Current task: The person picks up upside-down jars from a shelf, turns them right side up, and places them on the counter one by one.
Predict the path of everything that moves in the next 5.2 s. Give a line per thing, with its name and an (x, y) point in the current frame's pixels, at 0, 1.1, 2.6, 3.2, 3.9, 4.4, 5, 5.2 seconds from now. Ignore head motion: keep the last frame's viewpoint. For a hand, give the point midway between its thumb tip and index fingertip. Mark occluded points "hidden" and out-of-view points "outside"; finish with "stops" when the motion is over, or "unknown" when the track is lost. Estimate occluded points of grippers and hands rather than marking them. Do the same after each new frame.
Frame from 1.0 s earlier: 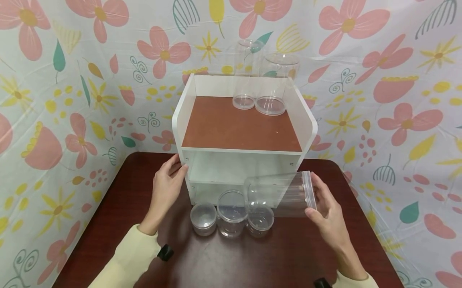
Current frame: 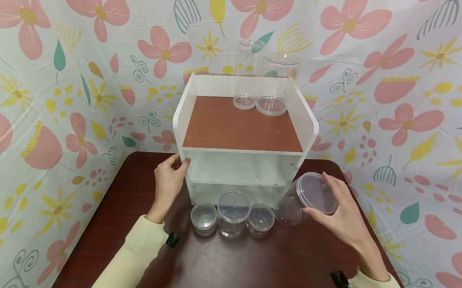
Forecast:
large clear plastic jar with lid: (305, 201) (296, 213) (290, 216) stops
right hand: (321, 192) (309, 205) (301, 209) (308, 196) (338, 143) (342, 99) (318, 60) (313, 55)

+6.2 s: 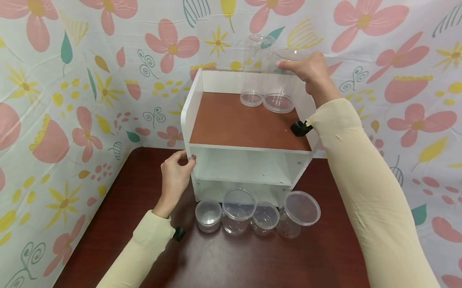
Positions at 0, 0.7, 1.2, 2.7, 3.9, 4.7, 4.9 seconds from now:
large clear plastic jar with lid: (284, 82) (286, 81) (292, 79) (317, 120) (316, 166) (305, 183) (304, 185)
right hand: (299, 61) (294, 63) (308, 64) (348, 103) (354, 154) (339, 174) (337, 176)

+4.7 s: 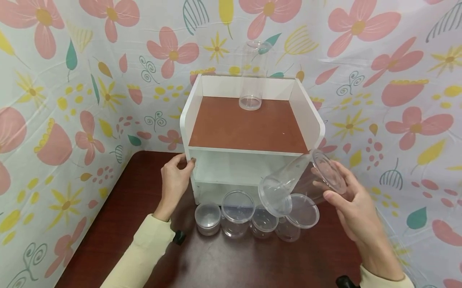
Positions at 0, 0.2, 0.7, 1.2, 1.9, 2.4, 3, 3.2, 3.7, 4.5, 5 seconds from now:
large clear plastic jar with lid: (301, 184) (301, 186) (295, 190) (287, 192) (278, 195) (271, 194) (265, 195) (255, 193) (236, 192) (211, 193) (193, 195)
left hand: (201, 158) (201, 158) (196, 162) (233, 183) (251, 203) (252, 204) (246, 203) (239, 201) (220, 197) (192, 193) (178, 192)
right hand: (335, 176) (332, 177) (326, 180) (318, 181) (308, 184) (301, 185) (297, 187) (302, 184) (318, 167) (306, 163) (306, 166)

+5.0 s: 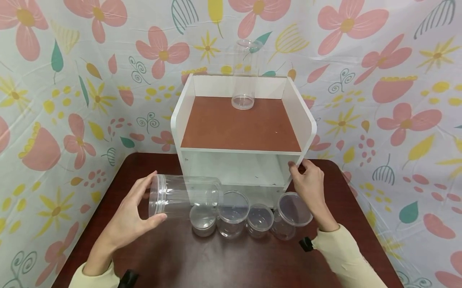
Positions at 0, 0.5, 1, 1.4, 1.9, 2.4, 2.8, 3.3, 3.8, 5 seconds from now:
large clear plastic jar with lid: (186, 197) (159, 195) (154, 194) (160, 185) (167, 179) (172, 180) (173, 180) (175, 182) stops
left hand: (170, 194) (153, 188) (150, 180) (158, 171) (168, 166) (175, 166) (177, 167) (178, 168) (178, 167) (168, 150)

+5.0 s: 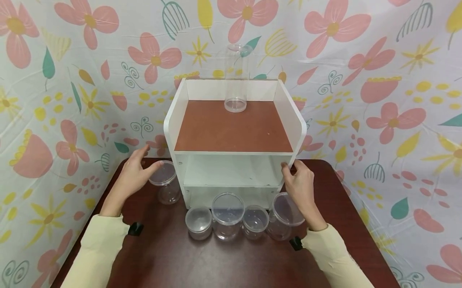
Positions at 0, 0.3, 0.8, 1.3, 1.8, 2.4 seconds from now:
left hand: (162, 153) (162, 147) (163, 132) (184, 105) (213, 85) (231, 72)

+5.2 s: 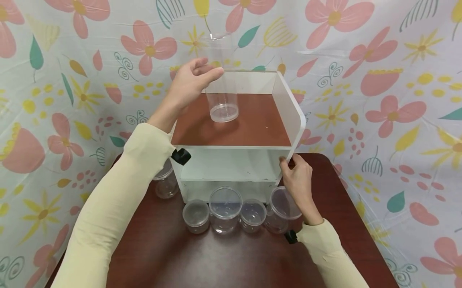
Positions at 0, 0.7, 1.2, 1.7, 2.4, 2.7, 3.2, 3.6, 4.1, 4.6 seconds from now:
tall narrow clear plastic jar: hidden (211, 88) (199, 96) (189, 108) (190, 128) (196, 137) (206, 147) (212, 154) (220, 160) (226, 164)

